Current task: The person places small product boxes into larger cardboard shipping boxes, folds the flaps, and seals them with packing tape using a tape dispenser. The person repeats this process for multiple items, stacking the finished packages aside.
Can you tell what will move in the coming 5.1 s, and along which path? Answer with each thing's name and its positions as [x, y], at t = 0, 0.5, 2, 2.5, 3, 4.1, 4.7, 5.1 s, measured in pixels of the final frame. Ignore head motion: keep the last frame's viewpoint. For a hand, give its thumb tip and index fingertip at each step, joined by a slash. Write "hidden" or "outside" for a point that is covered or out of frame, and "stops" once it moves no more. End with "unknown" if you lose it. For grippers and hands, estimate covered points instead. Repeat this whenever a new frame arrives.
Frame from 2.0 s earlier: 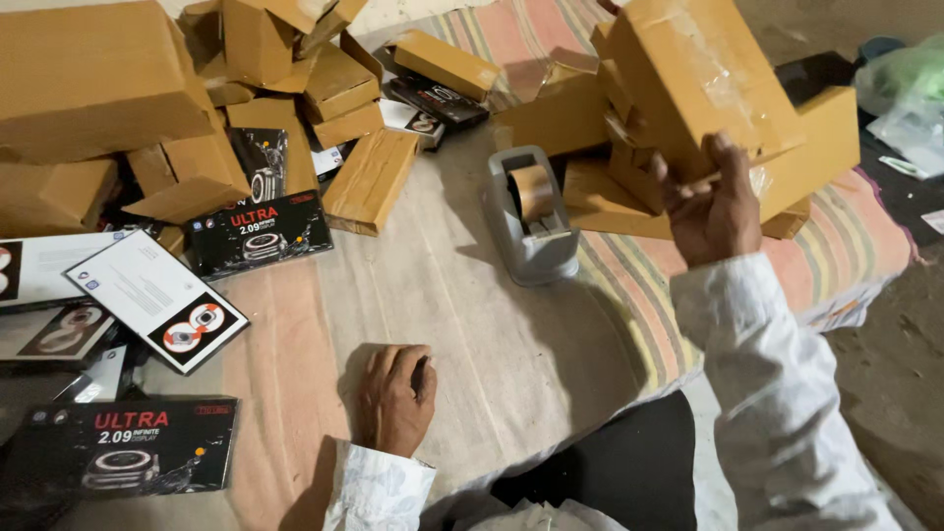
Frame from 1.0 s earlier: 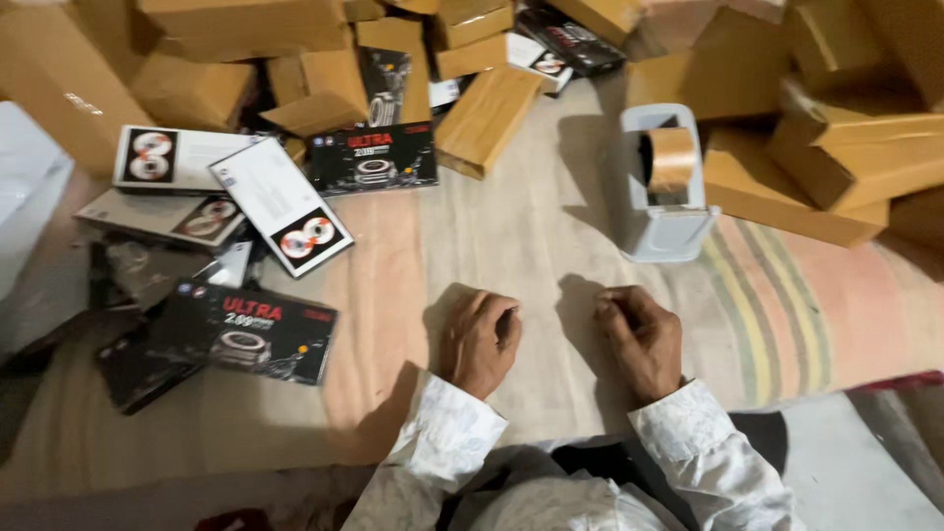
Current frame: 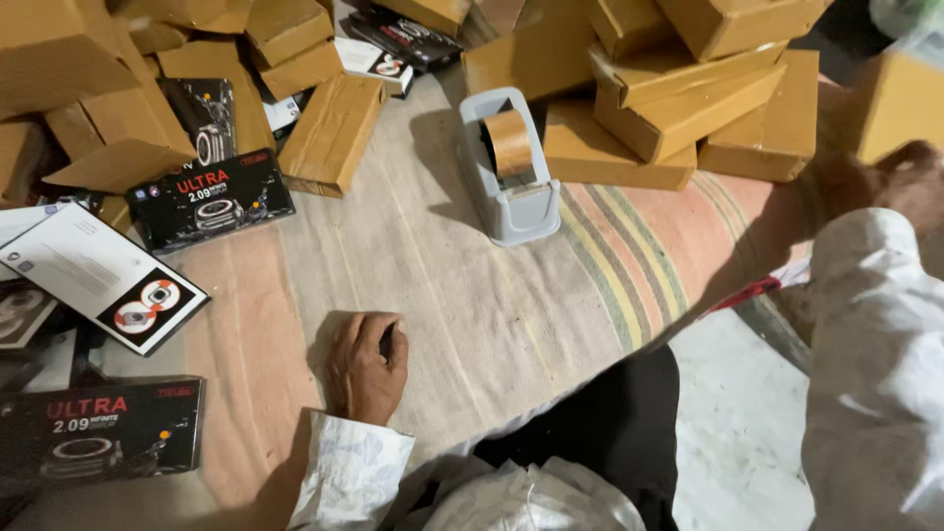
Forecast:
flat taped brown cardboard box: [906, 111] [832, 99] hidden hidden hidden hidden hidden hidden
black ULTRA smartwatch box: [211, 201] [211, 201] [334, 310] [340, 333] [356, 329] [434, 319] [442, 310] [433, 286]
small cardboard shipping box with flaps: [121, 140] [121, 140] [121, 140] [96, 153] [241, 244] [359, 282] [354, 278] [355, 291]
large brown cardboard box: [59, 50] [59, 50] [59, 50] [59, 50] [64, 192] outside outside outside
left hand: [397, 326]/[393, 317] [392, 329]/[389, 322] [391, 356]/[379, 309] [176, 207]/[113, 155] [243, 266]/[237, 242] [214, 338]/[193, 304] [352, 326]/[345, 269] [341, 352]/[336, 271]
right hand: [856, 151]/[882, 146] [866, 182]/[892, 173] [426, 302]/[442, 260] [395, 382]/[392, 299] [405, 346]/[415, 282] [446, 372]/[464, 309] [467, 366]/[484, 301] [446, 353]/[454, 279]

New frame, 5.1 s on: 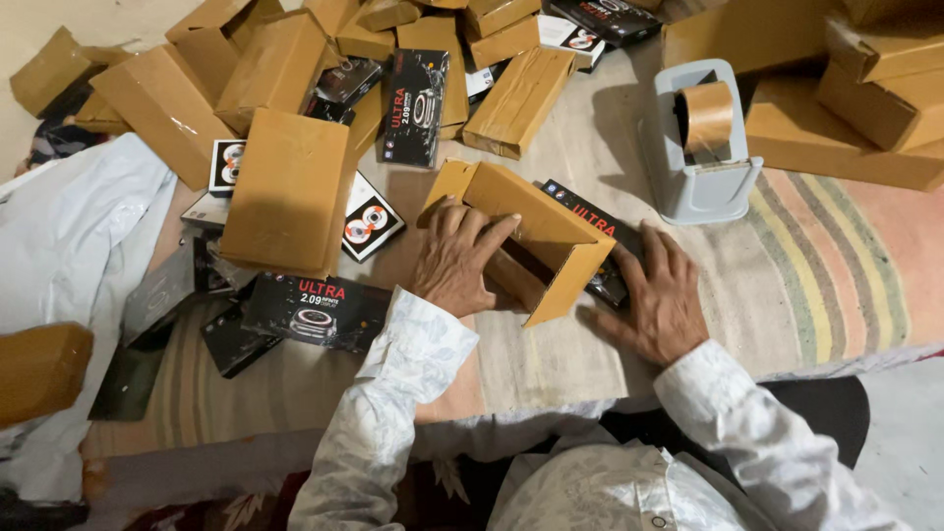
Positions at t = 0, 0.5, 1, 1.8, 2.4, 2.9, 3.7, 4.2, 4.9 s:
black ULTRA smartwatch box: [602, 236] [618, 196] [618, 196] [651, 213] [637, 259] [655, 262] [645, 234] [543, 273] [602, 258]
small cardboard shipping box with flaps: [519, 242] [536, 261] [557, 278] [508, 250] [518, 227] [533, 263] [521, 261] [541, 279] [567, 263]
left hand: [498, 292]/[510, 219] [536, 315]/[533, 313] [543, 313]/[523, 244] [510, 318]/[471, 223] [503, 229]/[491, 186] [495, 222]/[488, 224] [536, 315]/[515, 282] [551, 331]/[535, 326] [599, 274]/[588, 223]
right hand: [592, 312]/[613, 243] [621, 309]/[623, 279] [591, 330]/[611, 241] [678, 266]/[702, 215] [695, 335]/[705, 248] [716, 329]/[702, 234] [706, 297]/[699, 208] [584, 266]/[577, 179] [668, 268]/[681, 189]

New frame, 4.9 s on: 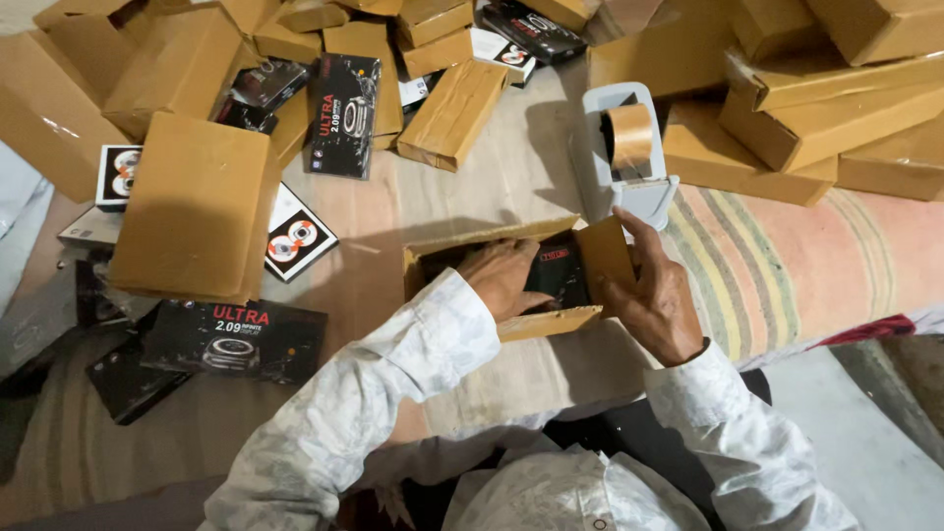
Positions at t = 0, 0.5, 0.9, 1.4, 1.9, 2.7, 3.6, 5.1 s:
black ULTRA smartwatch box: [549, 274] [547, 281] [553, 288] [529, 281] [529, 281] [529, 281] [529, 281] hidden
small cardboard shipping box with flaps: [516, 280] [509, 282] [504, 287] [479, 287] [468, 276] [465, 305] [503, 310] [519, 214]
left hand: [546, 290]/[534, 241] [535, 283]/[531, 260] [540, 306]/[536, 287] [518, 299]/[537, 223] [520, 291]/[532, 241] [420, 293]/[391, 278] [465, 285]/[454, 289] [593, 268]/[535, 196]
right hand: [611, 284]/[620, 210] [587, 287]/[604, 221] [579, 299]/[604, 223] [557, 322]/[571, 273] [545, 337]/[549, 296] [514, 352]/[507, 301] [505, 400]/[482, 326] [661, 185]/[689, 165]

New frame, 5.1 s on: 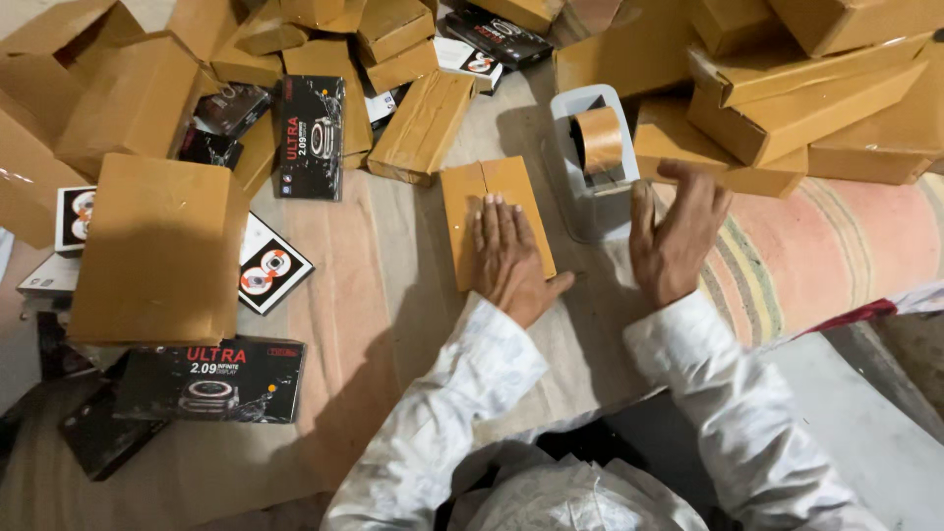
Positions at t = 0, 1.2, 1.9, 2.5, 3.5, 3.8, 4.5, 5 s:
small cardboard shipping box with flaps: [496, 224] [492, 224] [504, 225] [504, 227] [489, 300] [489, 304] [490, 302] [489, 295]
left hand: [572, 276]/[511, 205] [590, 224]/[530, 204] [576, 256]/[528, 195] [530, 213]/[504, 157] [441, 278]/[412, 277] [453, 293]/[410, 280] [407, 293]/[412, 290] [406, 286]/[410, 291]
right hand: [637, 192]/[664, 172] [623, 217]/[631, 213] [641, 263]/[642, 259] [600, 292]/[594, 246] [469, 291]/[461, 248] [493, 291]/[517, 234] [411, 320]/[416, 265] [450, 265]/[459, 220]

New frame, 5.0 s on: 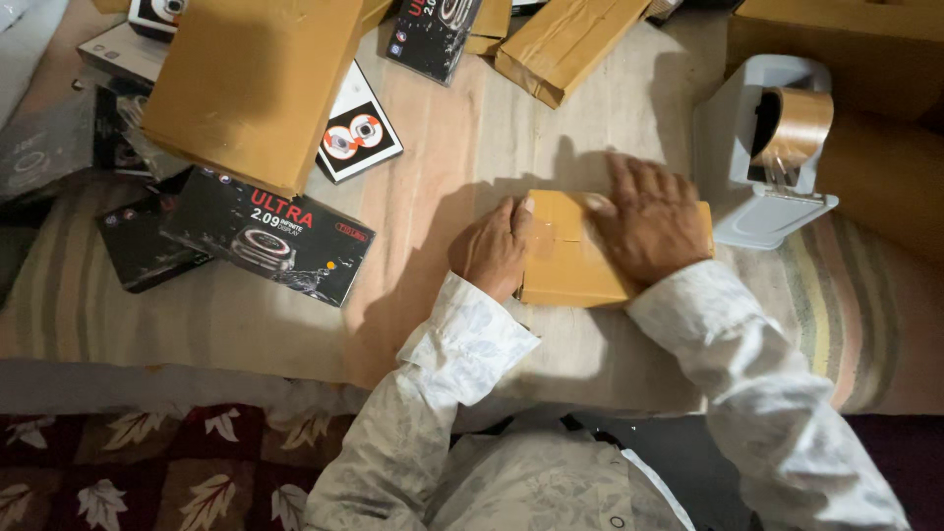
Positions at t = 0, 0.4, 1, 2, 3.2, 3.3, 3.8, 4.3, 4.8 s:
small cardboard shipping box with flaps: [614, 249] [616, 252] [623, 243] [599, 233] [556, 224] [545, 242] [540, 244] [546, 236] [543, 244]
left hand: [523, 204]/[514, 209] [522, 206]/[522, 218] [577, 286]/[544, 178] [563, 160]/[546, 172] [504, 232]/[471, 207] [520, 207]/[463, 164] [503, 176]/[495, 159] [502, 177]/[491, 163] [498, 184]/[491, 167]
right hand: [589, 200]/[614, 150] [535, 238]/[556, 183] [643, 330]/[691, 215] [526, 227]/[553, 180] [578, 211]/[592, 160] [576, 223]/[583, 173] [507, 215]/[522, 155] [497, 269]/[519, 204] [499, 262]/[529, 200]

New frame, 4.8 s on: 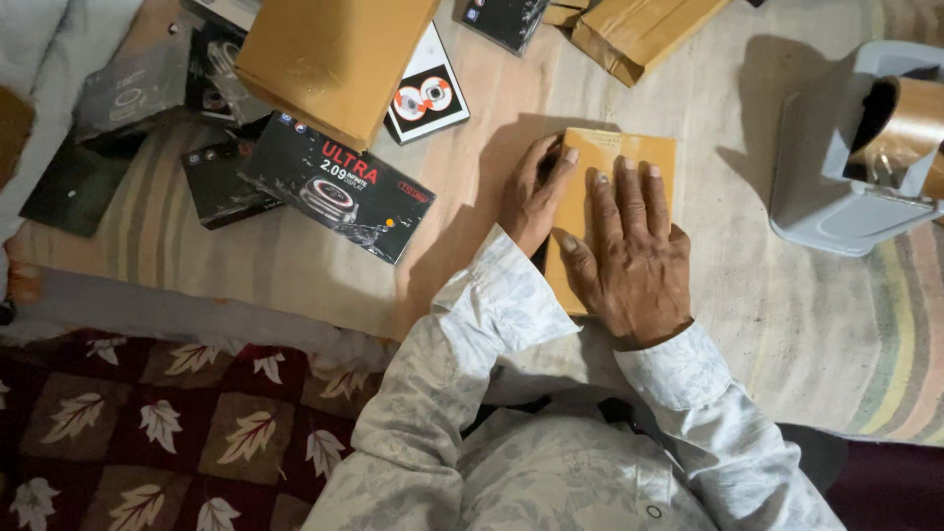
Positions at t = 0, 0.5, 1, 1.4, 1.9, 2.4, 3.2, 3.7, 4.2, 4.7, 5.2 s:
small cardboard shipping box with flaps: [611, 221] [610, 223] [611, 220] [615, 210] [637, 238] [674, 192] [676, 206] [670, 206] stops
left hand: [570, 153]/[564, 136] [563, 151]/[564, 137] [555, 145]/[562, 137] [560, 146]/[566, 164] [612, 275]/[559, 223] [644, 144]/[630, 126] [668, 148]/[651, 143] [665, 147]/[644, 148] [628, 183]/[611, 139] [634, 169]/[616, 145] [637, 166]/[616, 151]
right hand: [563, 234]/[604, 173] [568, 221]/[601, 159] [564, 180]/[589, 124] [557, 293]/[555, 234] [621, 165]/[643, 134] [681, 161]/[728, 148] [681, 160]/[690, 160] [685, 152]/[711, 160] [711, 178]/[726, 155] [732, 175]/[739, 159] [689, 181]/[747, 153]

